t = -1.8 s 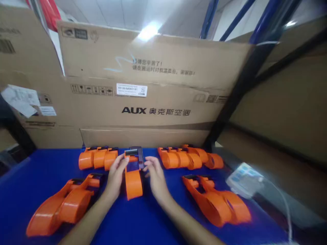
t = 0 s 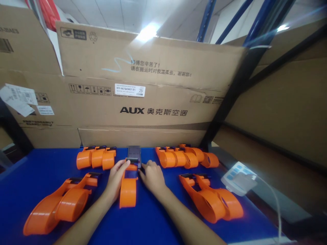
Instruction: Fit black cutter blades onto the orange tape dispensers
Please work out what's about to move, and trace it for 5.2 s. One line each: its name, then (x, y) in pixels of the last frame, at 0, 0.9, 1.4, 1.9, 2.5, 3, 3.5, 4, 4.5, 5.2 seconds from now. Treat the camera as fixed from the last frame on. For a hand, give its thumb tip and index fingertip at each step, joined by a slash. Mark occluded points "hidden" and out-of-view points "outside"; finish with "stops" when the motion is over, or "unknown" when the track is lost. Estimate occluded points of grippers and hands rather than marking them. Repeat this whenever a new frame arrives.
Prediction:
orange tape dispenser: (129, 188) (134, 189) (132, 191) (120, 182) (126, 185) (128, 187) (133, 199) (131, 204) (132, 200) (133, 200)
black blade cover: (132, 161) (134, 158) (133, 158) (131, 156) (128, 154) (130, 156) (131, 165) (131, 166) (132, 162) (132, 163)
translucent blue plastic strip: hidden hidden hidden (139, 202) (136, 226) stops
left hand: (130, 161)/(130, 161) (134, 164)/(133, 160) (131, 162)/(132, 163) (118, 153)/(124, 160) (124, 155)/(126, 161) (127, 157)/(128, 162) (133, 164)/(134, 167) (136, 165)/(135, 169) (136, 165)/(134, 156) (135, 164)/(135, 160)
right hand: (140, 169)/(142, 168) (141, 171)/(143, 176) (142, 168)/(142, 175) (140, 183)/(135, 179) (142, 198)/(136, 199) (144, 185)/(141, 186) (139, 174)/(137, 158) (140, 174)/(136, 159) (141, 173)/(139, 155) (142, 174)/(138, 157)

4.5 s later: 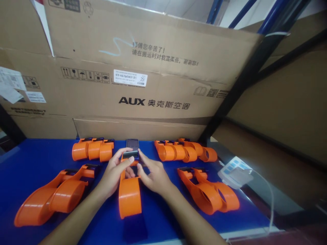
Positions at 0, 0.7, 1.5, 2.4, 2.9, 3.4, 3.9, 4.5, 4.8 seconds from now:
orange tape dispenser: (130, 192) (131, 192) (123, 187) (127, 191) (120, 181) (123, 185) (125, 187) (129, 199) (130, 198)
black blade cover: (130, 154) (130, 156) (127, 152) (133, 158) (137, 154) (132, 164) hidden hidden hidden
silver cutter blade: hidden hidden hidden hidden (118, 146) (124, 149) (127, 152) (133, 159) (133, 158)
left hand: (135, 157)/(133, 149) (134, 156)/(134, 152) (126, 151)/(127, 151) (132, 154)/(132, 156) (122, 146)/(122, 149) (125, 149)/(125, 151) (128, 152)/(128, 153) (137, 160)/(133, 157) (136, 160)/(134, 157)
right hand: (139, 166)/(138, 147) (141, 166)/(137, 150) (145, 160)/(146, 165) (138, 163)/(134, 155) (143, 157)/(142, 153) (138, 166)/(138, 164) (139, 165)/(138, 163) (139, 158)/(137, 159) (140, 158)/(139, 159)

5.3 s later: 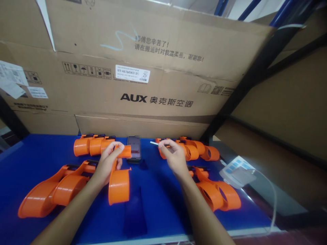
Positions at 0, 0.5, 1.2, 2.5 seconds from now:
orange tape dispenser: (119, 182) (120, 181) (142, 144) (152, 146)
orange tape dispenser: (107, 143) (107, 143) (107, 143) (135, 155)
silver cutter blade: (154, 144) (133, 171) stops
left hand: (124, 146)/(123, 148) (124, 146)/(123, 147) (115, 143)/(116, 134) (129, 165)/(141, 153)
right hand: (157, 146)/(156, 148) (138, 170)/(135, 169) (142, 158)/(145, 140) (145, 150)/(144, 141)

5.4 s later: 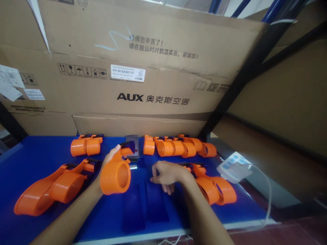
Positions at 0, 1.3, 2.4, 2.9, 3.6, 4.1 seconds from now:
orange tape dispenser: hidden (131, 186) (129, 184) (130, 186) (124, 183) (126, 185)
small blue end cap: hidden hidden hidden (142, 158) (151, 161) hidden
right hand: (153, 181)/(157, 182) (139, 159)/(135, 157) (139, 161)/(135, 151) (139, 159)/(137, 156) (150, 161)/(152, 164) (144, 153)/(141, 147)

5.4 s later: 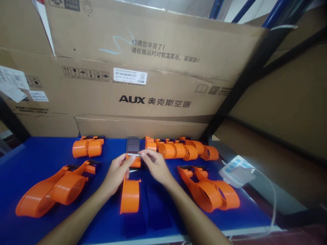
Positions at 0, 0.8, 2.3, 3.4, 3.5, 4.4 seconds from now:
orange tape dispenser: (130, 191) (120, 186) (136, 155) (116, 148) (114, 147) (113, 147)
silver cutter blade: (134, 155) (146, 148) hidden (139, 174) stops
left hand: (134, 156)/(135, 157) (125, 149)/(123, 156) (137, 170)/(134, 146) (119, 154)/(115, 142) (120, 154)/(113, 142) (101, 152)/(105, 137)
right hand: (142, 153)/(139, 154) (151, 148)/(151, 151) (140, 164)/(138, 148) (147, 153)/(141, 156) (147, 153)/(141, 156) (153, 146)/(142, 154)

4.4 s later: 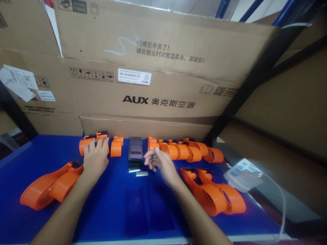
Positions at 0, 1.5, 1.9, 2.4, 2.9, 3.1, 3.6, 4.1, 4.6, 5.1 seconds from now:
orange tape dispenser: (101, 142) (142, 177) (136, 180) (138, 180) (128, 177) (112, 166) (123, 171) (138, 183) (138, 189) (134, 182)
left hand: (105, 151)/(109, 137) (136, 156)/(138, 149) (133, 154)/(133, 148) (134, 153)/(134, 149) (121, 145)/(130, 147) (109, 137)/(121, 140) (120, 142)/(123, 146) (136, 154)/(136, 150) (138, 155)/(140, 155) (134, 151)/(134, 152)
right hand: (157, 146)/(145, 155) (145, 155)/(145, 162) (142, 162)/(143, 165) (144, 160)/(148, 167) (139, 165)/(137, 160) (130, 175)/(130, 170) (134, 176)/(130, 177) (143, 159)/(141, 149) (143, 161)/(140, 155) (141, 162)/(137, 149)

